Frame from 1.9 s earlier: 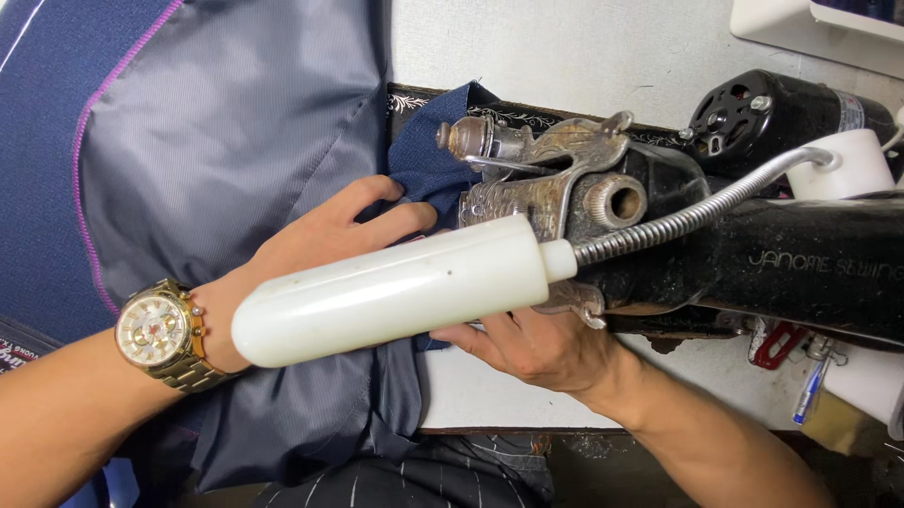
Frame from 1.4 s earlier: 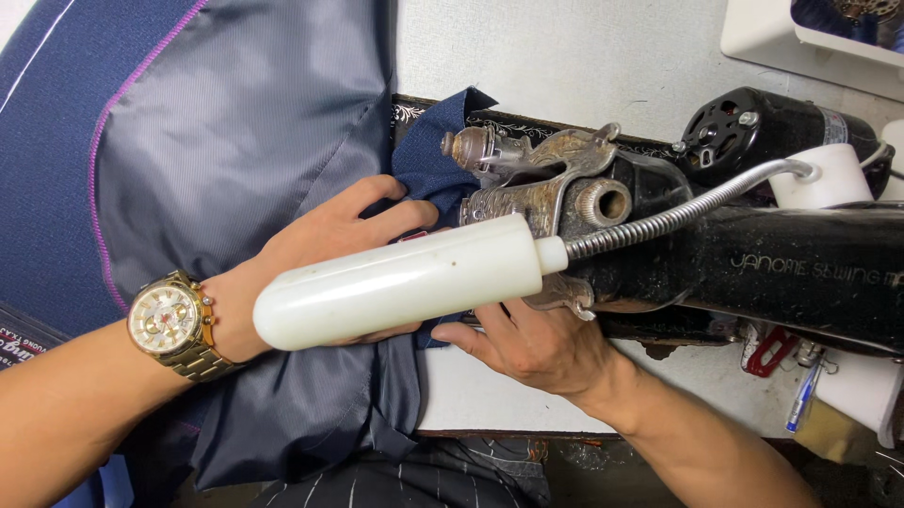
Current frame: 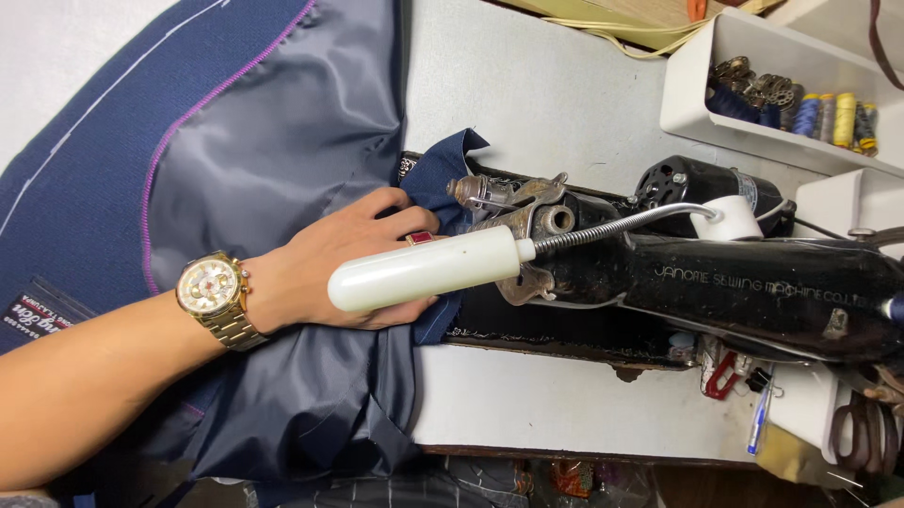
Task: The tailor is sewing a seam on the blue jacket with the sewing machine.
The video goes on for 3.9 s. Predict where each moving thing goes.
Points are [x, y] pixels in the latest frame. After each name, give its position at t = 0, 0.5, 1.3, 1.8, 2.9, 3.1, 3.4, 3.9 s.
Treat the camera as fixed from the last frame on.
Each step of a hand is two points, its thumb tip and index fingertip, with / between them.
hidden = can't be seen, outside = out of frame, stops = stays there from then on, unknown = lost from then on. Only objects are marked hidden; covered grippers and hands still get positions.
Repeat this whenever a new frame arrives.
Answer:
navy blue jacket with satin lining: [261, 212] [242, 252] [191, 332] [160, 375] [237, 344] [230, 368] [221, 372] [212, 346]
left hand: [440, 307]/[428, 281] [431, 325]/[446, 298] outside outside/[284, 503] [323, 473]/[326, 499] [358, 494]/outside [337, 440]/[318, 435] [247, 461]/[203, 413]

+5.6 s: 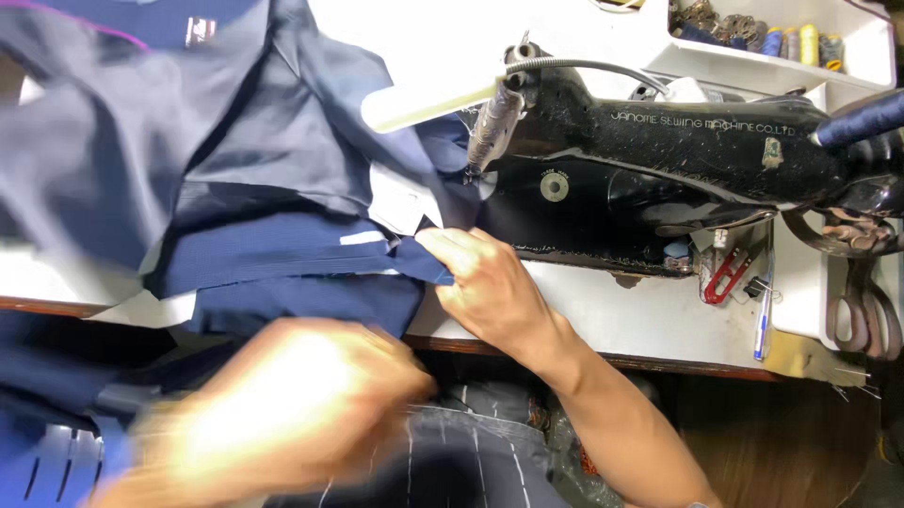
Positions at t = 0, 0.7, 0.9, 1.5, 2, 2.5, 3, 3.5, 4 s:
navy blue jacket with satin lining: [247, 176] [273, 161] [279, 148] [322, 146] [308, 157] [315, 153] [300, 170] [304, 161] [297, 168]
left hand: [376, 380]/[401, 350] [398, 189]/[446, 174] [413, 179]/[416, 174] [462, 246]/[466, 231] [461, 260]/[465, 209] [462, 209]/[466, 186] [458, 235]/[452, 202] [454, 219]/[460, 200] [448, 229]/[446, 206]
right hand: [455, 290]/[418, 245] [471, 311]/[439, 286] [465, 316]/[443, 291] [441, 304]/[451, 278] [491, 242]/[485, 233] [482, 218]/[474, 218] [485, 244]/[478, 237] [475, 241]/[469, 246] [475, 254]/[467, 248]

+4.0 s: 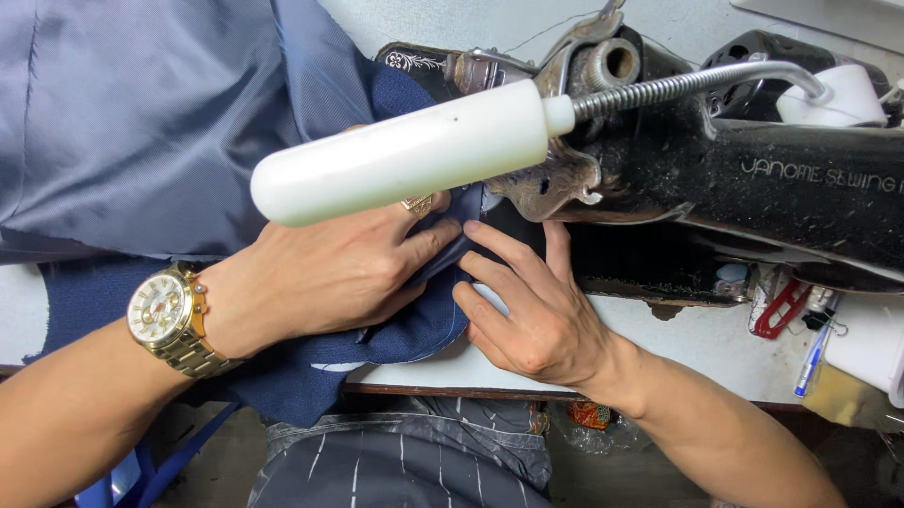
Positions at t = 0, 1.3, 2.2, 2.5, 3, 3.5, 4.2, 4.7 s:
left hand: [441, 269]/[439, 235] [461, 267]/[425, 252] [445, 275]/[450, 240] [442, 276]/[439, 243] [448, 282]/[431, 250] [448, 270]/[452, 232] [451, 278]/[428, 249] [457, 264]/[439, 249]
right hand: [478, 303]/[468, 295] [479, 304]/[479, 294] [478, 303]/[487, 304] stops

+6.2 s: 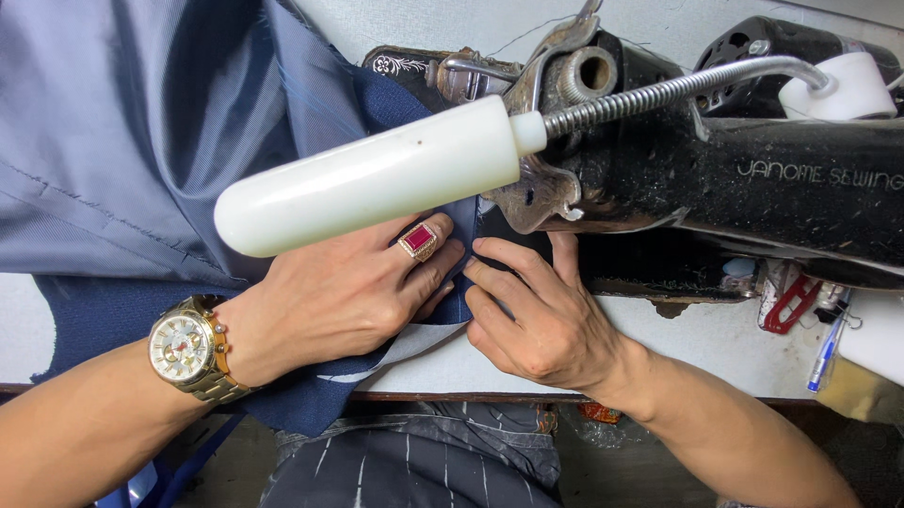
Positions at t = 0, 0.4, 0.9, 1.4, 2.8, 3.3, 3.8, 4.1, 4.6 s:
navy blue jacket with satin lining: [198, 183] [195, 188] [195, 192] [206, 196] [219, 180] [226, 171] [210, 202] [210, 191] [202, 182]
left hand: [442, 280]/[456, 247] [441, 283]/[457, 244] [427, 281]/[456, 240] [416, 290]/[451, 252] [342, 131]/[438, 189] [334, 126]/[431, 169] [349, 111]/[410, 188] [349, 119]/[439, 175] [365, 94]/[368, 197]
right hand: [468, 311]/[479, 301] [469, 310]/[479, 301] [468, 307]/[479, 302] [469, 308]/[483, 301] [677, 122]/[630, 80] [687, 96]/[658, 54] [730, 110]/[712, 103] [647, 80]/[560, 84] [691, 105]/[682, 122]

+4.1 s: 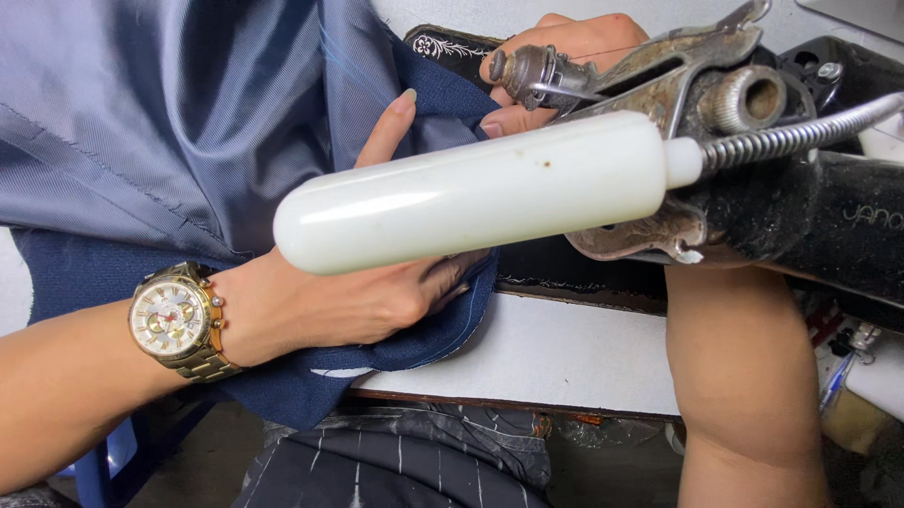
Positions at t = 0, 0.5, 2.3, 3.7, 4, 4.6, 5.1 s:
navy blue jacket with satin lining: [219, 176] [206, 159] [87, 117] [30, 86] [75, 159] [134, 167] [117, 215]
left hand: [375, 107]/[470, 179] [399, 83]/[393, 197] [464, 274]/[492, 248] [362, 232]/[325, 224] [400, 402]/[343, 416] [464, 405]/[489, 336] [360, 426]/[330, 424]
right hand: [713, 101]/[608, 92] [724, 121]/[712, 138] outside [466, 384]/[467, 366] [478, 403]/[479, 372] [486, 338]/[513, 293] [472, 406]/[463, 402]

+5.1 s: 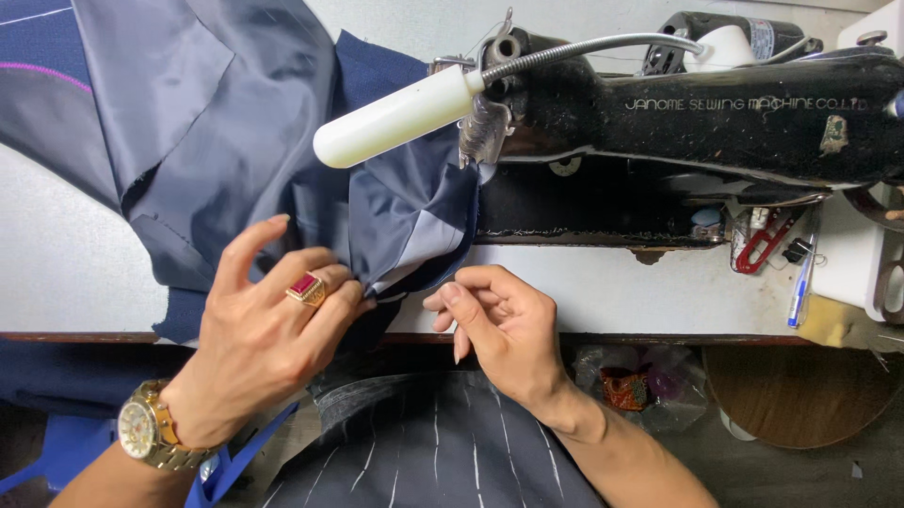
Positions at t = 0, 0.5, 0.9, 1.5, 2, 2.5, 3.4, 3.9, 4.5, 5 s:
navy blue jacket with satin lining: [233, 169] [242, 180] [223, 177] [241, 190] [247, 186] [249, 182] [268, 193] [275, 191] [284, 192] [282, 193]
left hand: [371, 295]/[353, 298] [380, 278]/[342, 287] [384, 321]/[331, 310] [392, 288]/[399, 281] [394, 298]/[406, 288] [391, 289]/[405, 276] [446, 308]/[453, 296] [450, 296]/[460, 287] [456, 301]/[459, 294] [453, 303]/[460, 294]
right hand: [451, 297]/[448, 302] [403, 306]/[421, 308] [443, 311]/[446, 310] [429, 305]/[441, 306] [453, 251]/[479, 221] [437, 292]/[430, 251] [465, 299]/[474, 261] [471, 289]/[467, 253] [483, 296]/[488, 260] [483, 294]/[487, 257]

